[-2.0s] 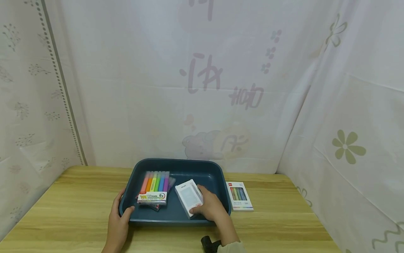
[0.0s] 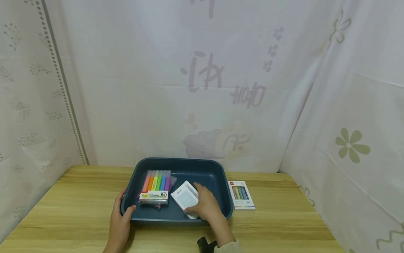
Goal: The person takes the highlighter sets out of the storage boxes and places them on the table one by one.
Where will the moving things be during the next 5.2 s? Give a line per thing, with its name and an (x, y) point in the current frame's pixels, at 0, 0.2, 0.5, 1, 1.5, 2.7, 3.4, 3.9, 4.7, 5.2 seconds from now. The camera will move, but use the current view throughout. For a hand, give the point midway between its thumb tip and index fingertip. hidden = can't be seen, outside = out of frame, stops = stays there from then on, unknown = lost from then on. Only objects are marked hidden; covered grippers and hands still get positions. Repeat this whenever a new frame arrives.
white highlighter box: (187, 199) (187, 199) (187, 199) (187, 200) (189, 200) (219, 187) (242, 184) (255, 181) (260, 186) (262, 191)
right hand: (196, 197) (197, 196) (196, 197) (196, 197) (197, 196) (232, 181) (255, 179) (269, 178) (275, 183) (276, 188)

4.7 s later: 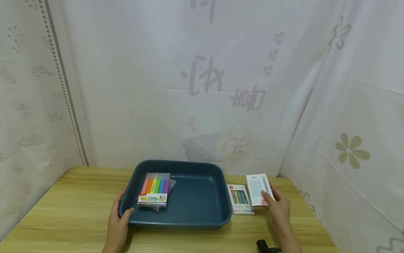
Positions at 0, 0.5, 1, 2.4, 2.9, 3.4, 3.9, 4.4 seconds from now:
white highlighter box: (259, 190) (261, 195) (259, 196) (256, 196) (254, 196) stops
right hand: (275, 187) (276, 192) (274, 193) (271, 195) (268, 196) (267, 197) (268, 192) (250, 184)

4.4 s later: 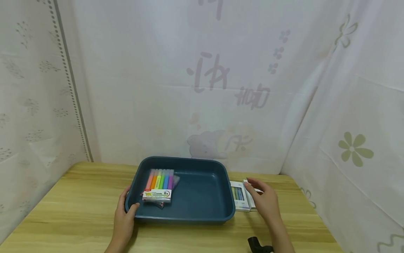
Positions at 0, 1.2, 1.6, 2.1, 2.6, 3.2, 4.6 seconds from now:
bright rainbow highlighter pack: (160, 186) (160, 186) (160, 186) (160, 186) (159, 185) (159, 185) (166, 191)
right hand: (253, 181) (198, 166) (188, 172) (181, 179) (178, 186) (177, 188) (183, 192)

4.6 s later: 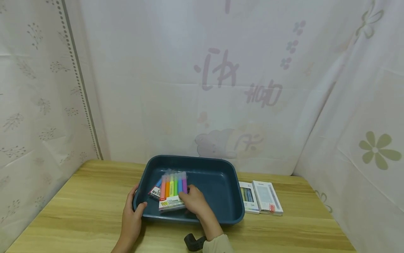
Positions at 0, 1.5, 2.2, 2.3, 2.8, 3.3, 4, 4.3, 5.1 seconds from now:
bright rainbow highlighter pack: (174, 190) (175, 187) (201, 188) (207, 189) (233, 194) (249, 190) (271, 185) (277, 185) (289, 190)
right hand: (190, 192) (192, 185) (219, 184) (225, 185) (253, 190) (270, 187) (292, 185) (298, 187) (314, 190)

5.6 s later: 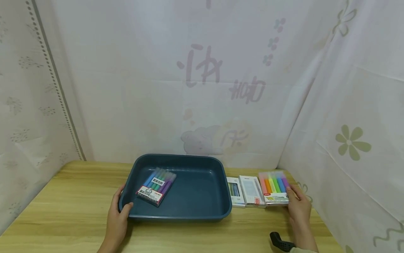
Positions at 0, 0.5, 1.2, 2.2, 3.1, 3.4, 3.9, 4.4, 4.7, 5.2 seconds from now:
right hand: (299, 186) (292, 188) (294, 191) (292, 192) (291, 194) (289, 194) (289, 194) (291, 188) (279, 179) (229, 180)

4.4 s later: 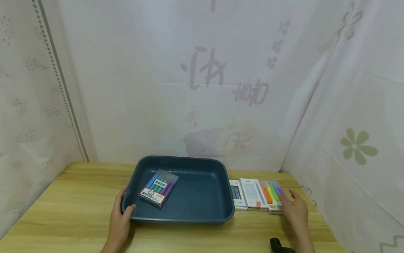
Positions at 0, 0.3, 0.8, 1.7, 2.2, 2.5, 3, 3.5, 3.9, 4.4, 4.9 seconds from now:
blue, green and purple highlighter pack: (159, 188) (159, 188) (159, 188) (159, 188) (159, 188) (159, 188) (158, 188) (158, 188) (157, 188) (152, 193) (152, 198)
right hand: (294, 192) (282, 183) (232, 182) (196, 177) (181, 180) (179, 181) (179, 180) (178, 181) (176, 183) (170, 187) (169, 188)

